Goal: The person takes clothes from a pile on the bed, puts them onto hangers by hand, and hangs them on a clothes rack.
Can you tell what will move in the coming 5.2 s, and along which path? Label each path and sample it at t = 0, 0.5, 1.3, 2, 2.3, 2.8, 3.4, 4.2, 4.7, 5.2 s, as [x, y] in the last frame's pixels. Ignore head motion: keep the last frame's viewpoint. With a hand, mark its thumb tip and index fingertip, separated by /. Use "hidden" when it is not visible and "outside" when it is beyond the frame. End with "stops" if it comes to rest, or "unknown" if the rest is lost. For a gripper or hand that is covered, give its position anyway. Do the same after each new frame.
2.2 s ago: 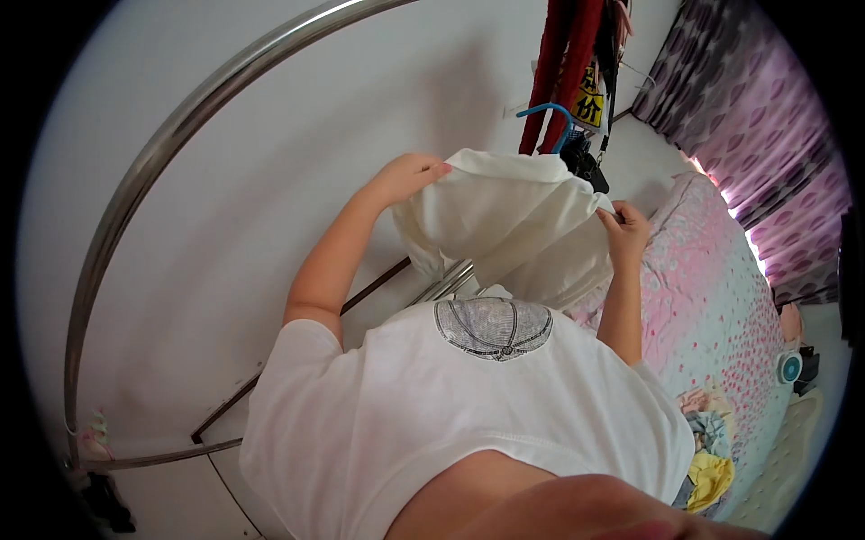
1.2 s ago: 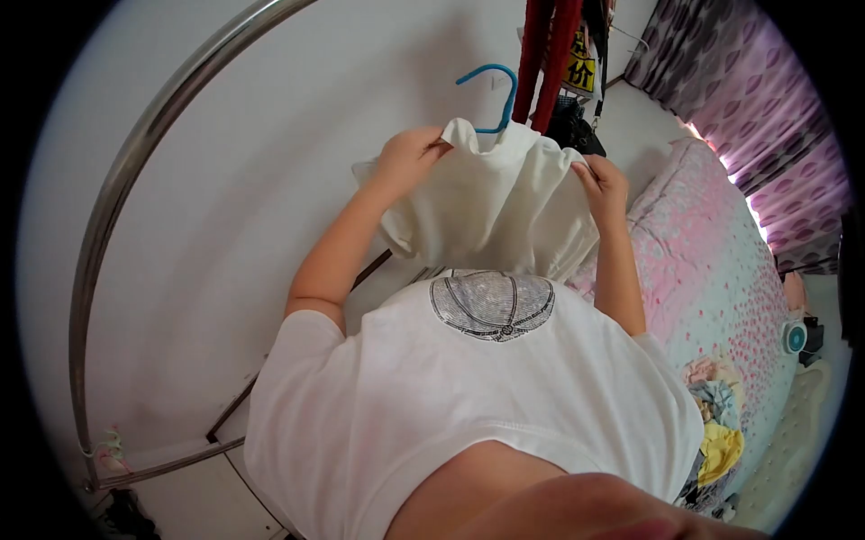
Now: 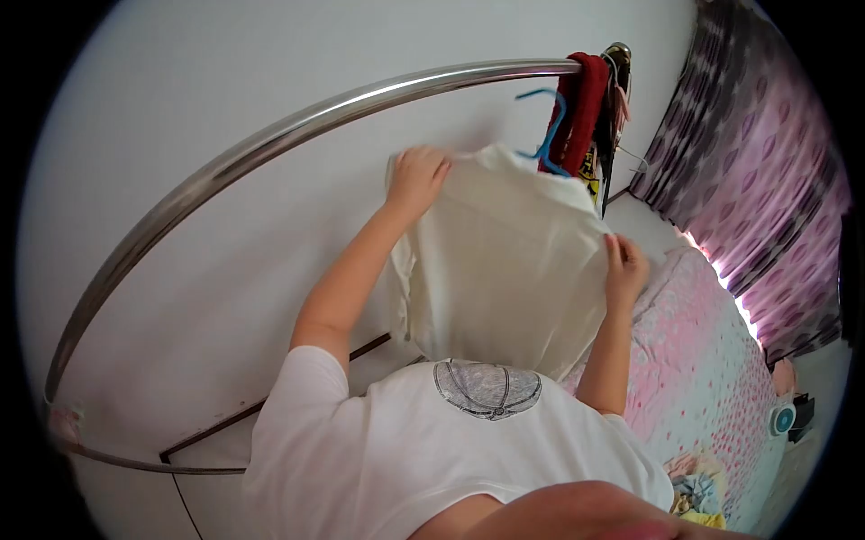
cream mock-neck top: [500, 256] [504, 227] [511, 280] stops
teal plastic hanger: [546, 144] [526, 101] stops
white garment: hidden hidden [569, 475] [569, 475] [569, 475] [569, 475] [569, 475] [566, 479] [597, 502] outside
left hand: [445, 165]/[446, 158] [503, 160]/[499, 120] [504, 316]/[514, 278] [516, 469]/[550, 454] outside/[572, 536] outside/[578, 536] [555, 497]/[563, 479] [557, 489]/[556, 483] [633, 490]/[635, 488] [697, 529]/[704, 523]
right hand: [609, 237]/[613, 240] [585, 191]/[591, 194] [519, 326]/[557, 307] [531, 504]/[572, 512] outside outside [603, 535]/[627, 523] [603, 528]/[619, 514] [613, 520]/[633, 506] [648, 513]/[657, 492]

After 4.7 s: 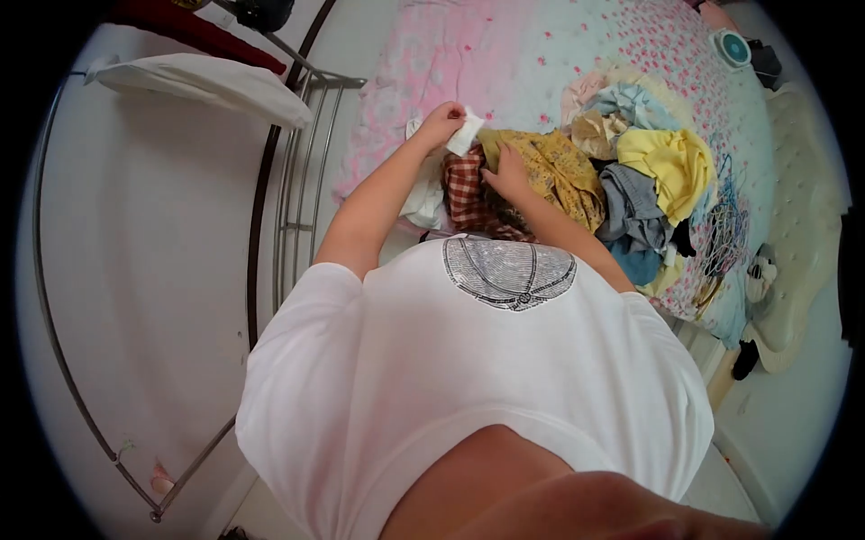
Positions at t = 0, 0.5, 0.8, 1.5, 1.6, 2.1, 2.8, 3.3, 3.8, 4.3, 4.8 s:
white garment: [439, 159] [483, 163] [475, 139] [521, 145] [521, 138] [520, 129] [512, 125] [519, 148] [546, 137] [552, 137] [544, 152]
left hand: [463, 121]/[465, 117] [503, 99]/[504, 80] [463, 90]/[461, 68] [538, 104]/[541, 95] [530, 96]/[536, 87] [511, 100]/[506, 81] [520, 76]/[526, 77] [554, 112]/[559, 96] [466, 120]/[466, 113] [495, 90]/[481, 76] [513, 107]/[513, 91]
right hand: [486, 170]/[501, 141] [477, 132]/[473, 101] [509, 110]/[508, 100] [561, 116]/[560, 100] [556, 133]/[556, 117] [593, 122]/[589, 107] [560, 139]/[564, 118] [559, 118]/[556, 98] [661, 124]/[660, 113] [661, 146]/[656, 138] [630, 145]/[626, 135]

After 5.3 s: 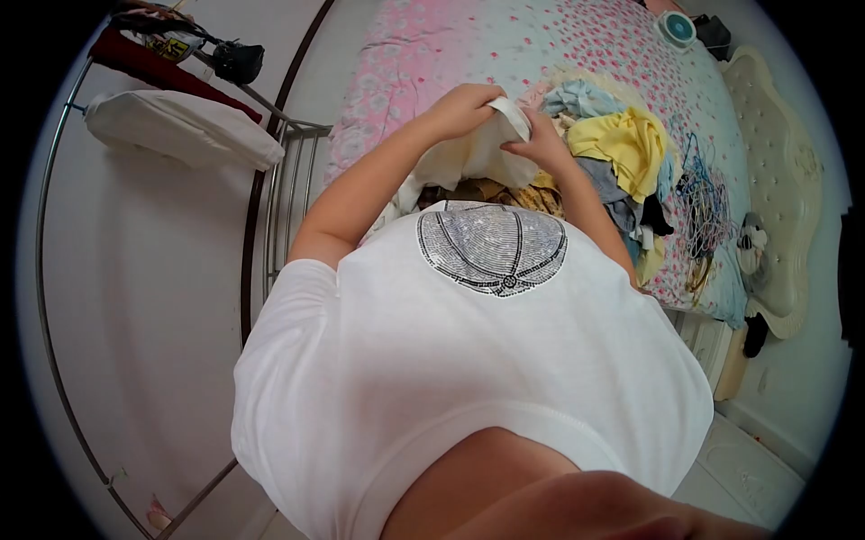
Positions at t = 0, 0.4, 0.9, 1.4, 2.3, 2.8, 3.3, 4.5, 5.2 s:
white garment: [480, 153] [462, 130] [451, 145] [441, 138] [488, 132] [478, 157] [561, 168] [659, 217] [666, 196]
left hand: [495, 108]/[502, 103] [448, 74]/[456, 71] [456, 106]/[457, 88] [436, 107]/[448, 95] [422, 103]/[419, 99] [450, 146]/[461, 142] [516, 143]/[523, 140] [627, 180]/[628, 175] [654, 167]/[658, 159]
right hand: [506, 143]/[511, 122] [521, 153]/[521, 145] [507, 114]/[504, 109] [442, 147]/[438, 128] [552, 121]/[553, 115] [501, 168]/[512, 173] [637, 182]/[642, 182] [707, 222]/[708, 212] [669, 207]/[666, 206]

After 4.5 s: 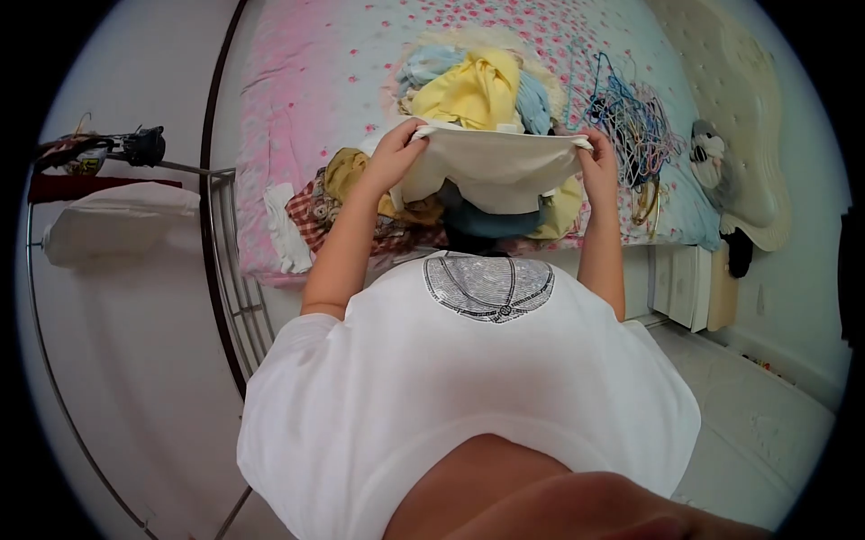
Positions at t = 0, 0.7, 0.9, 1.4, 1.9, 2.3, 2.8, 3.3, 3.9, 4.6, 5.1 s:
white garment: [493, 165] [527, 132] [530, 131] [533, 131] [535, 133] [537, 135] [535, 134] [534, 131] [538, 136] [533, 142] [534, 145]
blue wire hanger: [604, 89] [604, 89] [604, 89] [604, 89] [604, 89] [604, 89] [604, 89] [606, 91] [625, 102] [597, 122] [601, 125]
left hand: [425, 141]/[429, 135] [499, 106]/[501, 94] [498, 107]/[498, 96] [495, 107]/[495, 98] [493, 105]/[493, 95] [496, 101]/[498, 92] [496, 101]/[498, 94] [498, 100]/[499, 93] [503, 97]/[504, 90] stops
right hand: [579, 145]/[579, 132] [581, 140]/[579, 139] [575, 135]/[580, 135] [599, 122]/[608, 125] [618, 137]/[630, 143] [628, 158]/[640, 160] [603, 139]/[614, 133] [598, 126]/[602, 125] [643, 124]/[645, 128] [624, 148]/[618, 154] [638, 150]/[642, 152]

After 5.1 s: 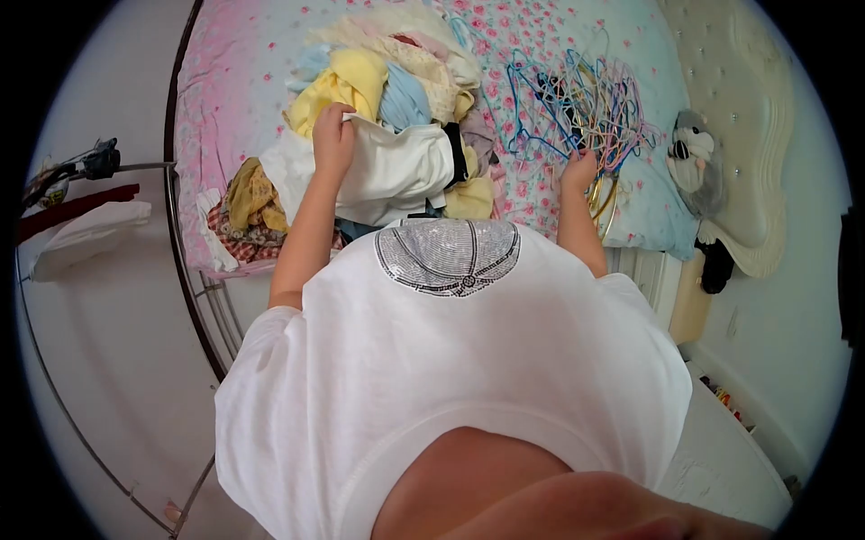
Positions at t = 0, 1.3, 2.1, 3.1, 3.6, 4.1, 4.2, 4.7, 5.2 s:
white garment: [383, 169] [387, 176] [386, 176] [372, 190] [330, 196] [290, 205] [280, 201] [270, 203] [267, 227]
blue wire hanger: [537, 112] [540, 106] [545, 89] [511, 89] [371, 121] [343, 137] [332, 136] [333, 121] [405, 96]
left hand: [345, 122]/[350, 111] [348, 128]/[351, 116] [347, 132]/[351, 120] [337, 146]/[335, 141] [227, 146]/[233, 143] [218, 153]/[228, 146] [211, 151]/[221, 147] [201, 151]/[208, 145] [249, 201]/[245, 168]
right hand: [574, 149]/[581, 151] [572, 139]/[561, 143] [551, 150]/[546, 148] [520, 177]/[525, 173] [474, 202]/[471, 193] [445, 208]/[445, 178] [445, 205]/[440, 166] [429, 184]/[417, 150] [434, 66]/[434, 87]

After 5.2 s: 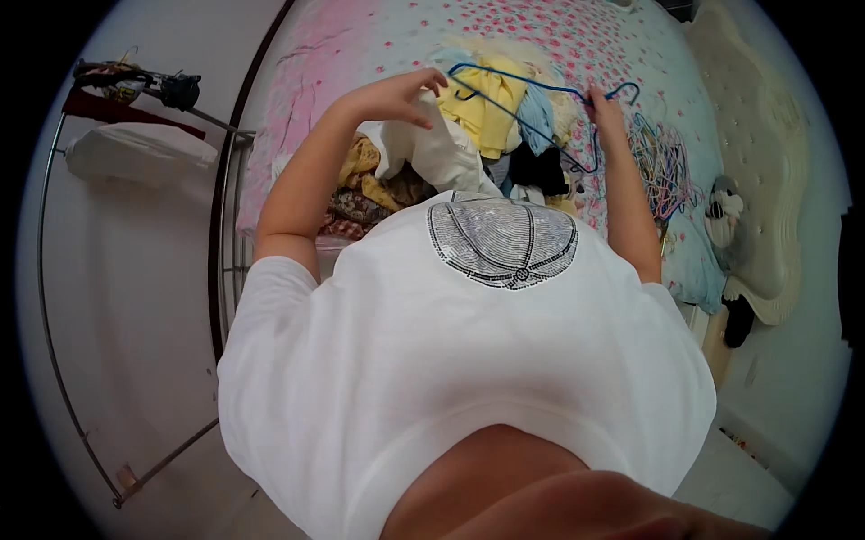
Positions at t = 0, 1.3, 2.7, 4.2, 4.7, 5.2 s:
white garment: [435, 151] [435, 136] [465, 134] [464, 102] [465, 124] [467, 132]
blue wire hanger: [538, 108] [542, 118] [534, 114] [556, 102] [540, 116] [536, 118]
left hand: [432, 119]/[440, 92] [443, 86]/[434, 93] [489, 86]/[483, 81] [424, 35]/[424, 39] [469, 75]/[475, 67] [484, 82]/[487, 75]
right hand: [592, 83]/[585, 99] [601, 95]/[595, 114] [551, 93]/[545, 100] [585, 94]/[572, 106] [570, 87]/[558, 105] [552, 89]/[541, 102]

